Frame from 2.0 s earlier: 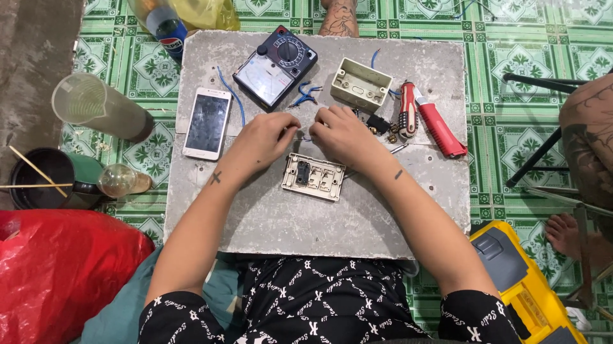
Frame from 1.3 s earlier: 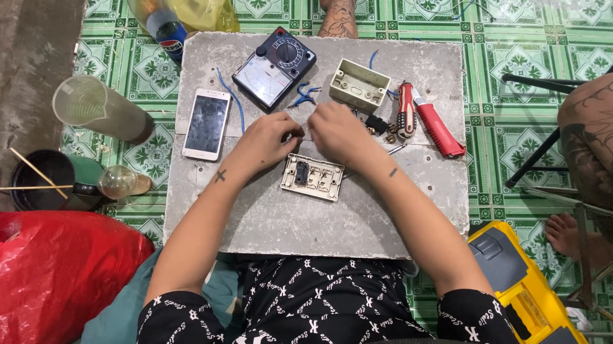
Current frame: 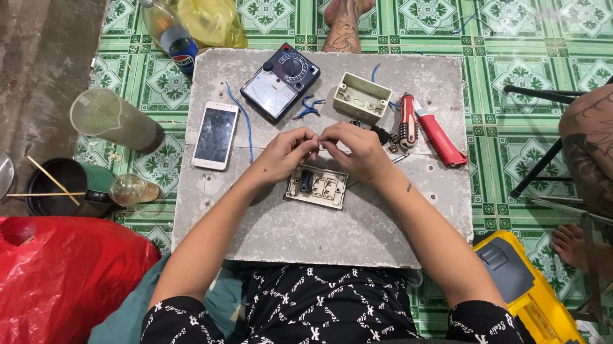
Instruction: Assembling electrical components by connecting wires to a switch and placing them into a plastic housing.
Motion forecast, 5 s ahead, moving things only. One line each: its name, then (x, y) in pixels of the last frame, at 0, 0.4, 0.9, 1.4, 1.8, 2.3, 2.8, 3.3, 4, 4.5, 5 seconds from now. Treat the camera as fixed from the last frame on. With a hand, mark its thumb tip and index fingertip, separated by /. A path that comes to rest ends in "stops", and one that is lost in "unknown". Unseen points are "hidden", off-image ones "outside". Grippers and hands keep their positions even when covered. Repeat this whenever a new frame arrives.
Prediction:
cream switch plate with black module: (316, 186) (316, 186) (316, 186) (316, 186) (316, 186) (316, 186) (316, 186) (315, 185) (317, 175) stops
left hand: (315, 141)/(318, 151) (315, 142)/(317, 150) (316, 143)/(320, 143) (314, 146)/(319, 144) (314, 145)/(316, 145) (314, 145)/(316, 144) (316, 146)/(319, 144) (302, 203)/(305, 162) (305, 188)/(306, 162) stops
right hand: (325, 137)/(321, 140) (323, 141)/(322, 144) (326, 141)/(324, 143) (327, 139)/(323, 144) (326, 141)/(321, 142) (324, 142)/(321, 144) (323, 144)/(323, 146) (325, 177)/(329, 174) (325, 180)/(329, 177) (321, 183)/(325, 179) (320, 185)/(328, 183)

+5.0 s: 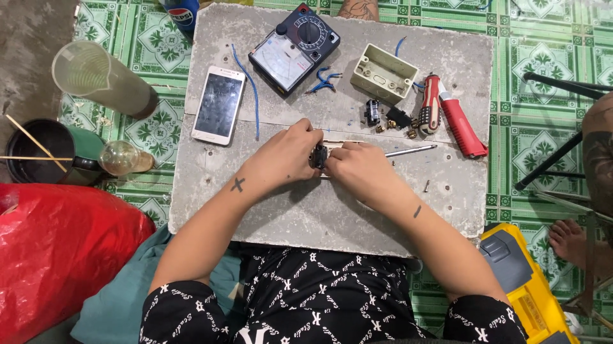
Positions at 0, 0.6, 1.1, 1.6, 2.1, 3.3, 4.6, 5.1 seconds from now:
right hand: (329, 170)/(338, 168) (336, 172)/(331, 166) (334, 176)/(328, 169) (334, 176)/(329, 171) (429, 181)/(426, 173) (415, 119)/(415, 114) (354, 158)/(346, 151) (343, 167)/(340, 165)

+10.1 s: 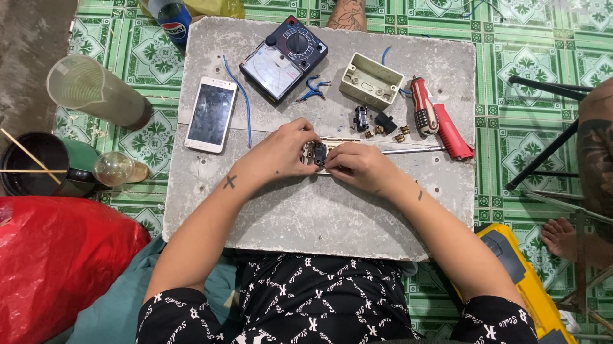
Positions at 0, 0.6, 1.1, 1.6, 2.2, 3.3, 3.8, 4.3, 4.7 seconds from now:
metal screwdriver shaft: (410, 150) (410, 150) (410, 150) (410, 150) (410, 150) (390, 151) (388, 140) (364, 155) hidden
left hand: (311, 168)/(314, 144) (311, 165)/(315, 143) (310, 166)/(314, 143) (310, 166)/(314, 144) (310, 167)/(315, 144) (315, 170)/(319, 140) (315, 167)/(326, 141) (315, 164)/(317, 159) (315, 165)/(312, 160)
right hand: (332, 170)/(331, 167) (331, 170)/(329, 170) (331, 168)/(330, 166) (330, 169)/(331, 169) (329, 172)/(329, 170) (392, 155)/(388, 150) (392, 151)/(395, 138) (374, 148)/(377, 135) (333, 157)/(335, 149)

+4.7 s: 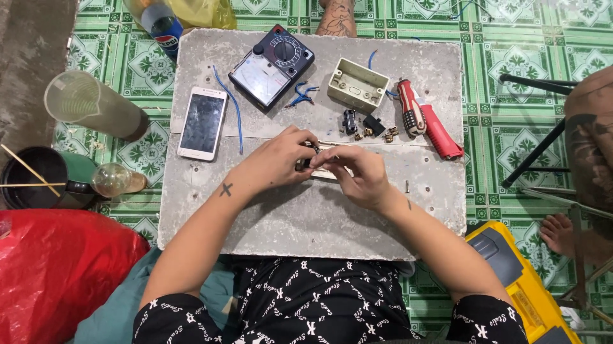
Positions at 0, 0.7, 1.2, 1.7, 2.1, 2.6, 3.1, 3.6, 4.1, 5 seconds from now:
right hand: (323, 161)/(324, 154) (309, 166)/(319, 160) (309, 168)/(309, 167) (324, 165)/(307, 155) (322, 165)/(301, 147) (323, 159)/(313, 161) (325, 157)/(317, 157) (320, 164)/(319, 164) (318, 168)/(314, 170) (318, 165)/(307, 165)

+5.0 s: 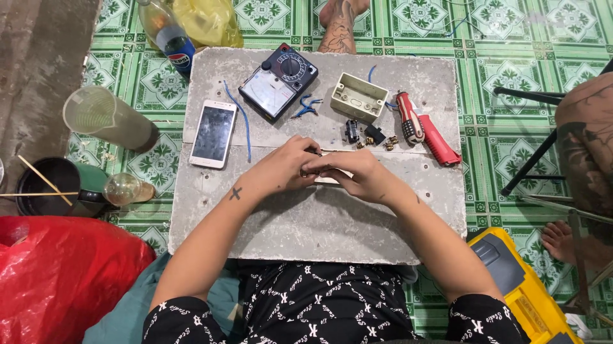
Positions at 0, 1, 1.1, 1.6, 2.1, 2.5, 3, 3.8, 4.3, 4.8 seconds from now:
left hand: (313, 178)/(306, 172) (312, 177)/(307, 173) (312, 177)/(309, 172) (312, 177)/(307, 172) (311, 177)/(309, 171) (314, 178)/(311, 172) (313, 178)/(316, 167) (315, 176)/(322, 152) stops
right hand: (320, 170)/(310, 170) (321, 170)/(319, 175) (318, 176)/(320, 177) (322, 175)/(317, 175) (324, 174)/(312, 174) (321, 175)/(318, 178) (325, 176)/(319, 178) (325, 177)/(315, 179) (325, 172)/(320, 176) (320, 172)/(321, 172)

